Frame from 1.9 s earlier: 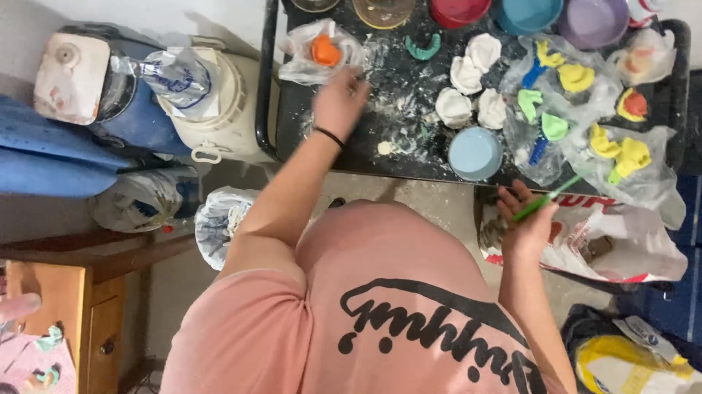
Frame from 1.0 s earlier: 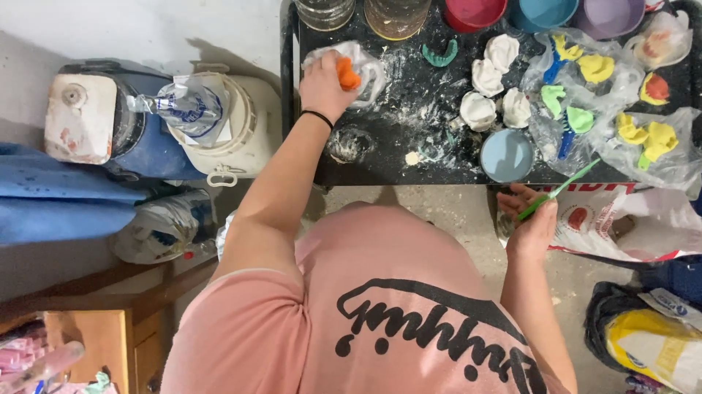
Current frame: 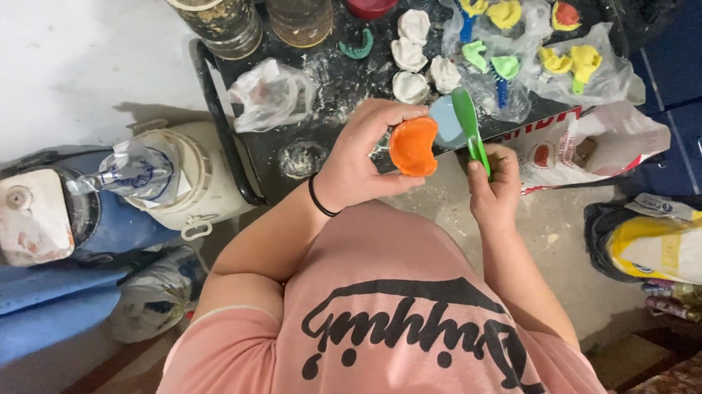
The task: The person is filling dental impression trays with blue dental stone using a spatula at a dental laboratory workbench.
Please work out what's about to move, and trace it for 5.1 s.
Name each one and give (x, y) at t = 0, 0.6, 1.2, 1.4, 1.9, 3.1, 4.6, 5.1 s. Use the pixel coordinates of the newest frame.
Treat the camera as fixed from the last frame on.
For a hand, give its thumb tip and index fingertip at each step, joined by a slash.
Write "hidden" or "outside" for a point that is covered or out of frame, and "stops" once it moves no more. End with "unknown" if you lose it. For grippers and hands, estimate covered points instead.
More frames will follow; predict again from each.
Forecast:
orange dental impression tray: (414, 147) (426, 119) (425, 128) (423, 128) (460, 125) (442, 137) stops
green plastic spatula: (472, 131) (508, 129) (485, 138) (483, 134) (517, 139) (494, 126) stops
left hand: (430, 178)/(423, 106) (439, 143)/(419, 100) (442, 138)/(417, 117) (439, 142)/(412, 113) (476, 145)/(450, 107) (454, 154)/(431, 121) (453, 148)/(430, 124) (451, 149)/(431, 123)
right hand: (477, 162)/(482, 152) (520, 133)/(524, 127) (505, 133)/(496, 131) (509, 129)/(495, 133) (528, 156)/(531, 137) (500, 122)/(499, 119) (497, 121)/(495, 122) (497, 123)/(493, 122)

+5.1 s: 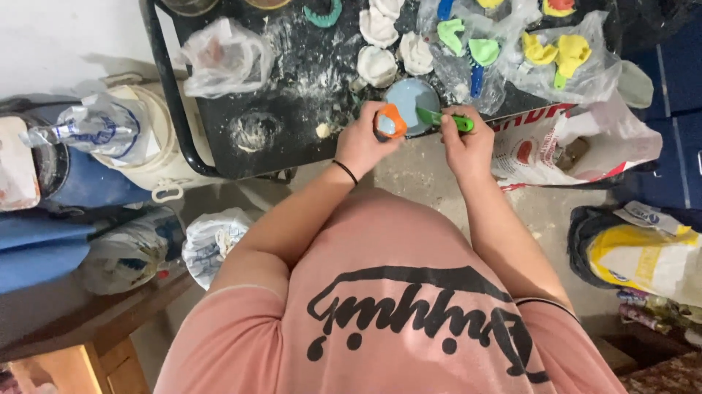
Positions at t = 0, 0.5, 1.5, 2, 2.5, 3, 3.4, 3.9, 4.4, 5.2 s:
orange dental impression tray: (389, 121) (390, 122) (371, 110) (389, 114) (389, 116) (387, 123) (389, 121) stops
green plastic spatula: (442, 119) (443, 120) (440, 128) (439, 141) (444, 138) (442, 121) stops
left hand: (402, 137)/(384, 107) (405, 139)/(385, 108) (384, 124)/(362, 94) (403, 132)/(380, 96) (405, 136)/(380, 98) (400, 133)/(377, 109) (403, 137)/(382, 108) (402, 136)/(383, 105) stops
right hand: (449, 114)/(445, 113) (451, 114)/(448, 111) (466, 121)/(452, 123) (436, 157)/(445, 143) (451, 153)/(452, 140) (445, 119)/(450, 118) stops

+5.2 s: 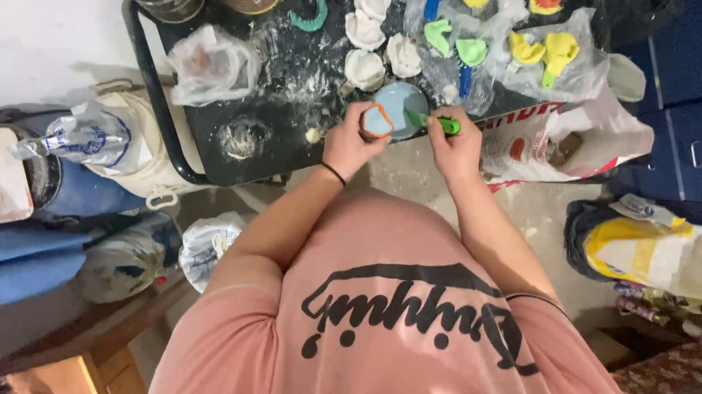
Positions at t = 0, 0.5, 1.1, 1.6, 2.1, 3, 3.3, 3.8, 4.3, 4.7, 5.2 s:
green plastic spatula: (431, 121) (430, 124) (430, 125) (428, 126) (422, 132) (436, 139) (428, 146) (429, 147) (431, 144) (435, 127) (430, 125)
left hand: (391, 139)/(371, 105) (391, 142)/(372, 106) (392, 141)/(372, 107) (391, 145)/(373, 110) (378, 129)/(357, 97) (397, 134)/(374, 93) (395, 136)/(374, 95) (396, 136)/(374, 98) (397, 133)/(372, 95) (389, 139)/(367, 108) (392, 144)/(372, 113)
right hand: (433, 119)/(435, 117) (432, 118)/(432, 116) (430, 120)/(431, 118) (430, 122)/(430, 120) (420, 135)/(423, 127) (439, 148)/(446, 135) (431, 163)/(436, 149) (434, 163)/(437, 147) (435, 157)/(438, 145) (436, 124)/(435, 118) (431, 122)/(428, 119)

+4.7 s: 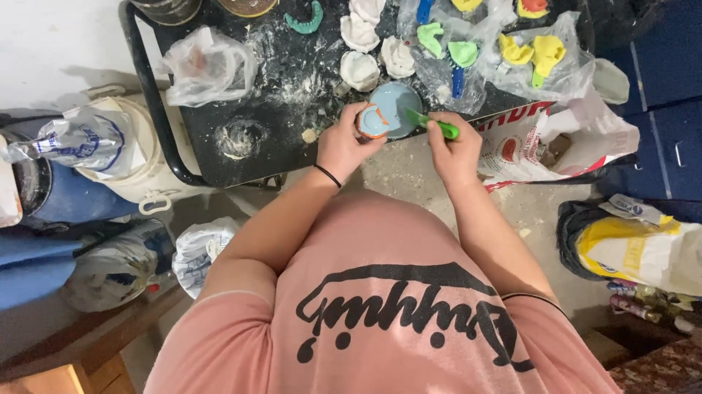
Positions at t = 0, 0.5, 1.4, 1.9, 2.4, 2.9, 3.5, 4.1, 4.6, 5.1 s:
orange dental impression tray: (373, 121) (375, 124) (374, 123) (376, 123) (377, 123) (377, 122) (377, 120) (378, 113) (387, 100) (390, 99)
green plastic spatula: (430, 124) (425, 122) (426, 124) (427, 123) (425, 124) (427, 124) (427, 125) (438, 112) (443, 83) (442, 95)
left hand: (386, 136)/(364, 107) (389, 142)/(368, 111) (387, 139)/(367, 108) (390, 139)/(368, 107) (389, 141)/(370, 108) (388, 140)/(370, 106) (387, 137)/(368, 105) (387, 134)/(376, 97) (380, 125)/(399, 87) (385, 123)/(402, 84)
right hand: (432, 121)/(430, 115) (426, 119)/(424, 116) (427, 120)/(424, 119) (425, 121)/(424, 117) (425, 121)/(423, 118) (427, 120)/(425, 118) (426, 122)/(425, 120) (441, 115)/(444, 108) (449, 78)/(446, 76) (451, 88)/(446, 85)

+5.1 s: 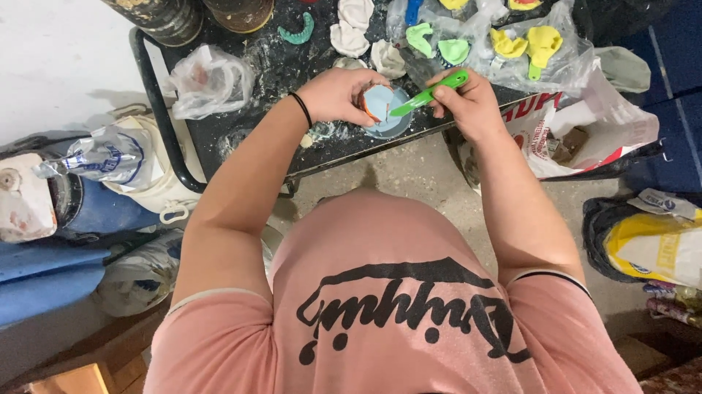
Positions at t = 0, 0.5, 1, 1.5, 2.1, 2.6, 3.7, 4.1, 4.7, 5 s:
orange dental impression tray: (375, 103) (369, 99) (352, 116) (354, 115) (363, 117) (366, 113) (367, 115) (366, 116) (350, 116) (358, 115)
green plastic spatula: (427, 95) (450, 87) (407, 132) (419, 131) (425, 119) (409, 133) (408, 136) (413, 137) (409, 128) (414, 129)
left hand: (371, 126)/(387, 88) (366, 121)/(377, 79) (367, 131)/(347, 101) (367, 128)/(348, 101) (380, 134)/(354, 98) (381, 135)/(357, 98) (382, 134)/(358, 98) (382, 136)/(356, 100) (363, 131)/(340, 100) (374, 130)/(351, 101)
right hand: (434, 88)/(430, 86) (479, 75)/(467, 78) (408, 138)/(407, 128) (440, 123)/(433, 124) (454, 122)/(454, 114) (413, 151)/(416, 134) (418, 157)/(422, 140) (426, 157)/(427, 138) (411, 132)/(410, 124) (427, 125)/(423, 121)

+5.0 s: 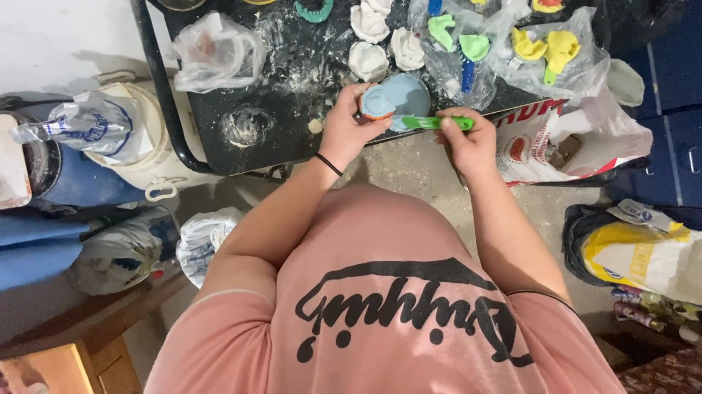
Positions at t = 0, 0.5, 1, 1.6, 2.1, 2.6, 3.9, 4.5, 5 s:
orange dental impression tray: (376, 103) (373, 96) (391, 98) (390, 103) (392, 103) (389, 97) (382, 92) (375, 109) (371, 104)
green plastic spatula: (431, 123) (447, 110) (437, 126) (438, 126) (446, 121) (453, 133) (446, 129) (428, 122) (431, 120)
left hand: (392, 120)/(369, 88) (387, 115)/(364, 79) (404, 117)/(384, 76) (406, 126)/(382, 85) (408, 125)/(385, 79) (402, 121)/(379, 75) (401, 116)/(372, 70) (388, 128)/(365, 95) (389, 119)/(362, 93)
right hand: (445, 120)/(442, 115) (480, 113)/(466, 116) (440, 143)/(449, 127) (443, 144)/(447, 128) (458, 140)/(462, 126) (462, 154)/(469, 139) (454, 150)/(462, 135) (427, 124)/(428, 118) (455, 113)/(442, 115)

